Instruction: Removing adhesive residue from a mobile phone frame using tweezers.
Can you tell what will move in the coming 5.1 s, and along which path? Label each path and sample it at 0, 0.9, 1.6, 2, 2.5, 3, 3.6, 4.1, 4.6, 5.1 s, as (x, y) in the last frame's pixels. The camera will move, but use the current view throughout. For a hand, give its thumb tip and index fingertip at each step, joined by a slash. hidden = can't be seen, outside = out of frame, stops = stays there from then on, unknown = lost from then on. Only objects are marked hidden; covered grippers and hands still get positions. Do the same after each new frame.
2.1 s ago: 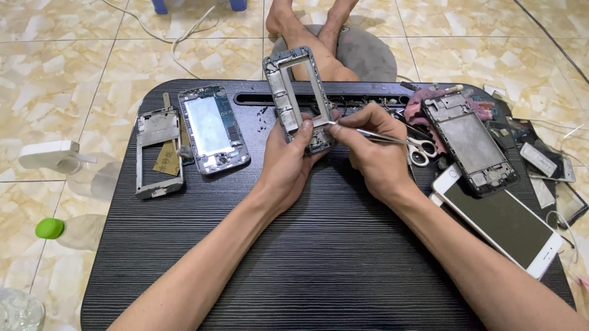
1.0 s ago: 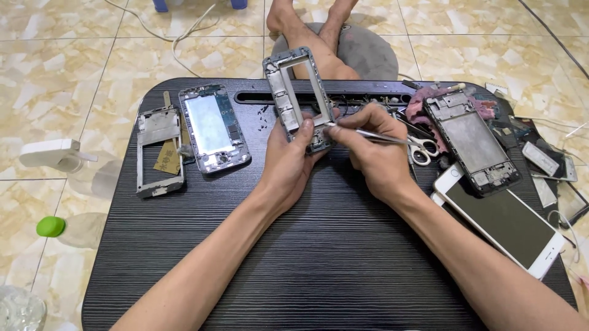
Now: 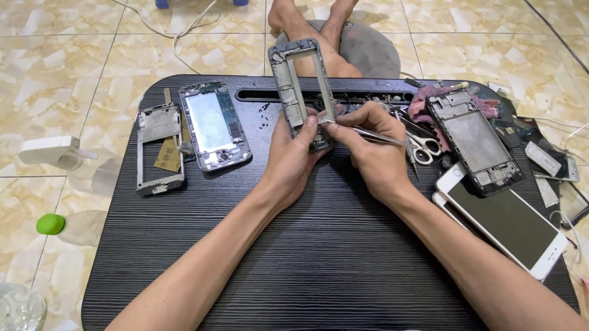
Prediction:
left hand: (314, 114)/(315, 109) (310, 110)/(312, 107) (309, 108)/(313, 106) (309, 109)/(314, 107) (311, 110)/(313, 107) (302, 110)/(307, 102) (298, 109)/(310, 105) (298, 111)/(309, 106) stops
right hand: (338, 119)/(345, 117) (339, 124)/(346, 121) (333, 126)/(339, 121) (334, 127)/(341, 122) (337, 126)/(344, 121) (335, 130)/(337, 119) (332, 130)/(335, 121) (334, 128)/(335, 120) (328, 131)/(329, 122) (324, 132)/(326, 125)

